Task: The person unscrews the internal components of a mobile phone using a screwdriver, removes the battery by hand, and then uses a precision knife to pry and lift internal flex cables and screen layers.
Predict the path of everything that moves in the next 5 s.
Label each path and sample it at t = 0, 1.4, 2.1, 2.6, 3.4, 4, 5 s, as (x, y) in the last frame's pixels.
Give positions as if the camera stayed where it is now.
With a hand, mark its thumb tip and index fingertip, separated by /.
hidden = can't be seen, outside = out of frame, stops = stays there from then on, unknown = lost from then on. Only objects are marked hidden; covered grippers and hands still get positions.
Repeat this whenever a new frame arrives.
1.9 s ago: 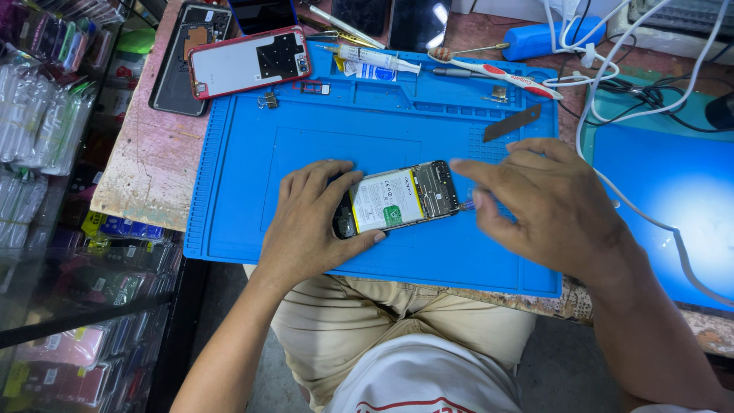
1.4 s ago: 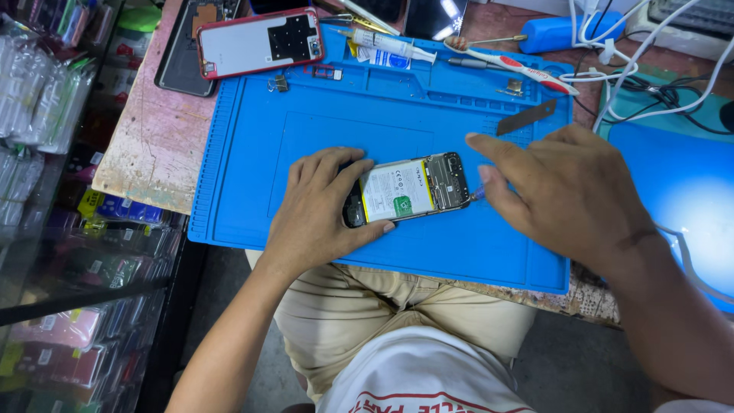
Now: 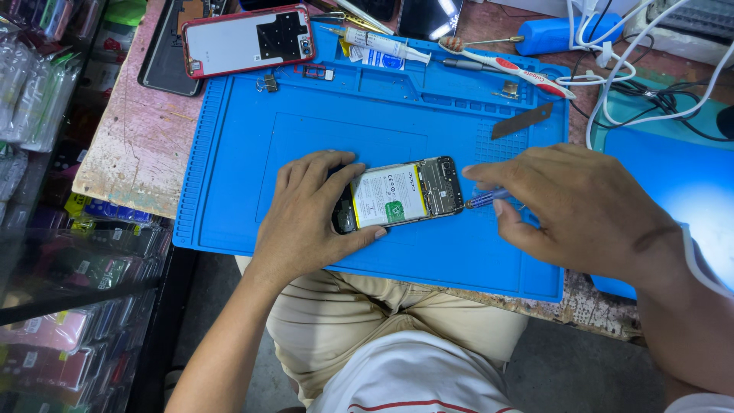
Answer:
opened smartphone: (398, 195) (399, 194) (399, 195) (399, 194) (399, 195) (398, 197) (352, 133)
purple precision screwdriver: (491, 198) (484, 198) (494, 192) (498, 189) (496, 190) (503, 179) (512, 138)
left hand: (377, 235)/(359, 166) (379, 234)/(358, 166) (379, 234)/(358, 166) (379, 234)/(358, 167) (379, 236)/(360, 166) (380, 238)/(361, 168) (320, 171)/(360, 144)
right hand: (498, 208)/(480, 175) (487, 198)/(473, 160) (503, 198)/(480, 166) (502, 193)/(487, 160) (505, 194)/(487, 171) (506, 184)/(499, 155) (513, 138)/(516, 120)

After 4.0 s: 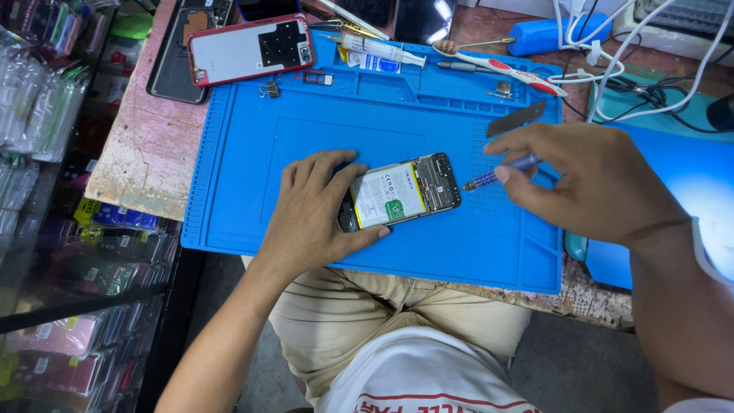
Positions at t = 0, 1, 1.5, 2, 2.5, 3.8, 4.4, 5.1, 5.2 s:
opened smartphone: (398, 194) (351, 131) (341, 133) (416, 197) (421, 204) stops
purple precision screwdriver: (501, 173) (506, 134) (508, 131) (518, 119) (508, 139) stops
phone battery with green pull tab: (388, 196) hidden hidden (408, 202) (412, 208) stops
metal motherboard cover plate: (436, 182) hidden hidden (455, 174) (455, 187) stops
left hand: (381, 235)/(362, 166) (321, 169)/(360, 142) (305, 166)/(346, 145) (388, 195)/(390, 173) (399, 145)/(393, 127) (468, 195)/(469, 191) (436, 118)/(422, 110) (411, 94)/(399, 83) (412, 96)/(403, 81)
right hand: (504, 178)/(496, 150) (510, 134)/(513, 116) (516, 131)/(519, 113) (524, 127)/(532, 118) (517, 149)/(519, 129) (514, 151)/(517, 129) (513, 146)/(518, 133) (468, 172)/(473, 166) (467, 174)/(472, 166)

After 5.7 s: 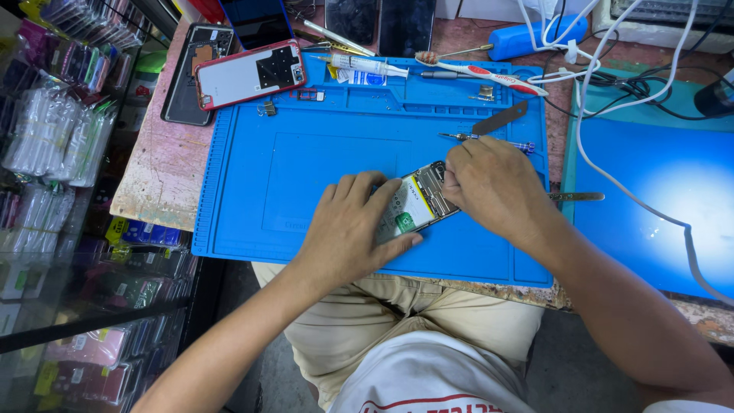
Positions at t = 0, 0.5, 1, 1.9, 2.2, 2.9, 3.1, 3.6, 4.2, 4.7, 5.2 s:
right hand: (448, 181)/(458, 174) (402, 129)/(408, 120) (380, 98)/(386, 94) (412, 123)/(415, 117) (462, 205)/(460, 190) (462, 218)/(467, 210) (462, 217)/(467, 208) (394, 103)/(397, 94) (417, 134)/(416, 124) (458, 227)/(452, 203) (438, 210)/(455, 176)

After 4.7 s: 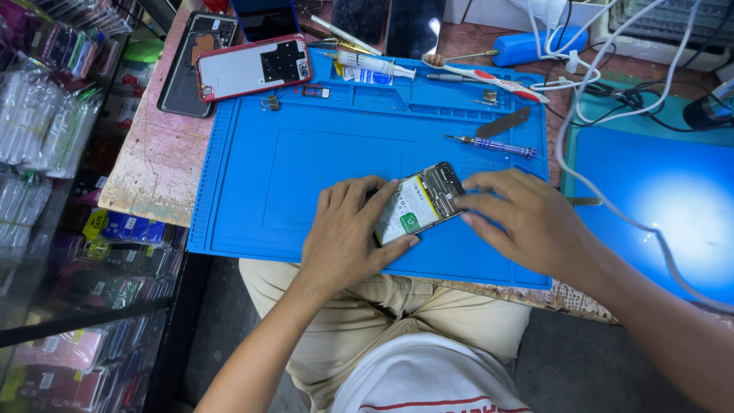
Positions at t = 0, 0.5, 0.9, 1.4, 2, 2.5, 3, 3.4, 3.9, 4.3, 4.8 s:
opened smartphone: (411, 209) (412, 206) (408, 207) (415, 208) (424, 204) (419, 210) (425, 209) (429, 206) (372, 149) (404, 202) (417, 260)
phone battery with green pull tab: (406, 212) (406, 212) (406, 212) (406, 212) (406, 212) (406, 212) (406, 212) (433, 207) (371, 161) (406, 211) (419, 268)
metal motherboard cover plate: (443, 189) (444, 185) (438, 183) (437, 181) (450, 181) (389, 108) (381, 102) stops
left hand: (414, 244)/(392, 181) (416, 242)/(393, 174) (414, 243)/(393, 175) (438, 235)/(418, 167) (451, 208)/(426, 160) (406, 136)/(368, 94) (431, 245)/(406, 177) (431, 246)/(404, 176) (372, 157)/(349, 129) (374, 201)/(407, 187) (377, 250)/(434, 236)
right hand: (466, 225)/(461, 201) (445, 208)/(462, 176) (441, 208)/(463, 193) (449, 209)/(461, 185) (454, 196)/(461, 148) (499, 168)/(490, 151) (494, 182)/(487, 168) (475, 130)/(470, 119) (425, 133)/(413, 116) (444, 196)/(439, 181) (451, 232)/(439, 214)

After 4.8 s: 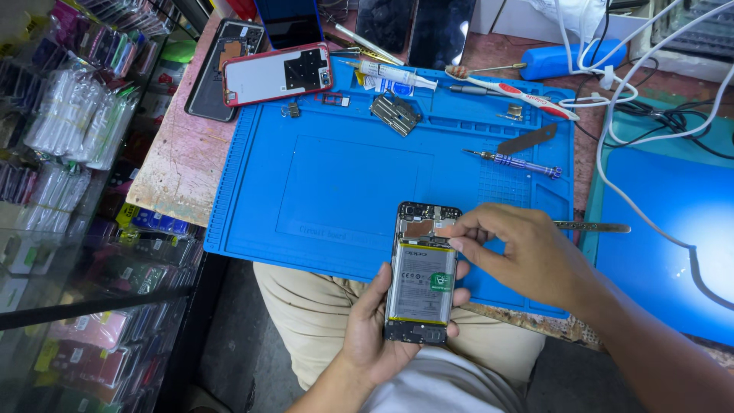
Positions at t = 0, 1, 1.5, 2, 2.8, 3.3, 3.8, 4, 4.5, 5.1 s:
opened smartphone: (423, 273) (425, 272) (427, 279) (440, 265) (458, 227) (468, 225) (432, 254) (451, 274) (438, 253) (385, 258)
phone battery with green pull tab: (422, 285) (424, 285) (433, 291) (445, 276) (452, 227) (457, 219) (423, 247) (452, 266) (478, 232) (451, 234)
left hand: (383, 261)/(442, 250) (384, 266)/(440, 254) (403, 297)/(434, 254) (410, 274)/(439, 236) (438, 214)/(444, 186) (437, 239)/(448, 226) (434, 246)/(423, 207) (441, 227)/(479, 259) (407, 199)/(468, 204) (333, 199)/(418, 197)
right hand: (459, 247)/(449, 227) (451, 255)/(451, 242) (452, 297)/(454, 274) (477, 265)/(484, 247) (483, 259)/(479, 240) (461, 213)/(473, 222) (450, 283)/(461, 271) (451, 274)/(452, 269) (497, 225)/(501, 242) (462, 225)/(433, 209)

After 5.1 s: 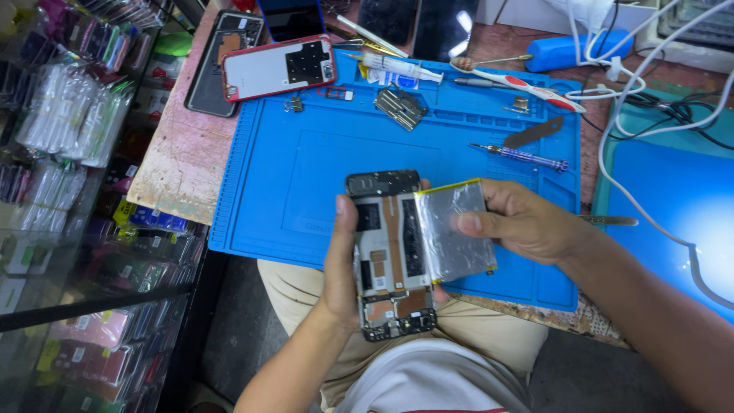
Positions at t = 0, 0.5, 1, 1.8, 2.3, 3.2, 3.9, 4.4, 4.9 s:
opened smartphone: (390, 256) (327, 242) (345, 217) (442, 234) (449, 235) (451, 232) (440, 226) (433, 226) (434, 227)
phone battery with green pull tab: (455, 231) (369, 77) (385, 102) stops
curved metal tweezers: (598, 220) (598, 220) (598, 220) (574, 207) (499, 91) (500, 92) (488, 93) stops
silver precision knife: (372, 36) (372, 36) (372, 36) (372, 36) (372, 36) outside (557, 219) (507, 244) (497, 246)
left hand: (337, 197)/(422, 193) (259, 197)/(351, 177) (284, 199)/(352, 167) (413, 224)/(391, 186) (409, 230)/(387, 181) outside (408, 245)/(419, 219) (406, 248)/(409, 235) (406, 247)/(409, 234)
right hand: (467, 221)/(437, 205) (389, 92)/(370, 66) (429, 191)/(409, 154) (566, 216)/(572, 203) (486, 106)/(500, 92) (511, 100)/(515, 72) (501, 216)/(506, 209) (458, 244)/(454, 232) (453, 243)/(450, 230)

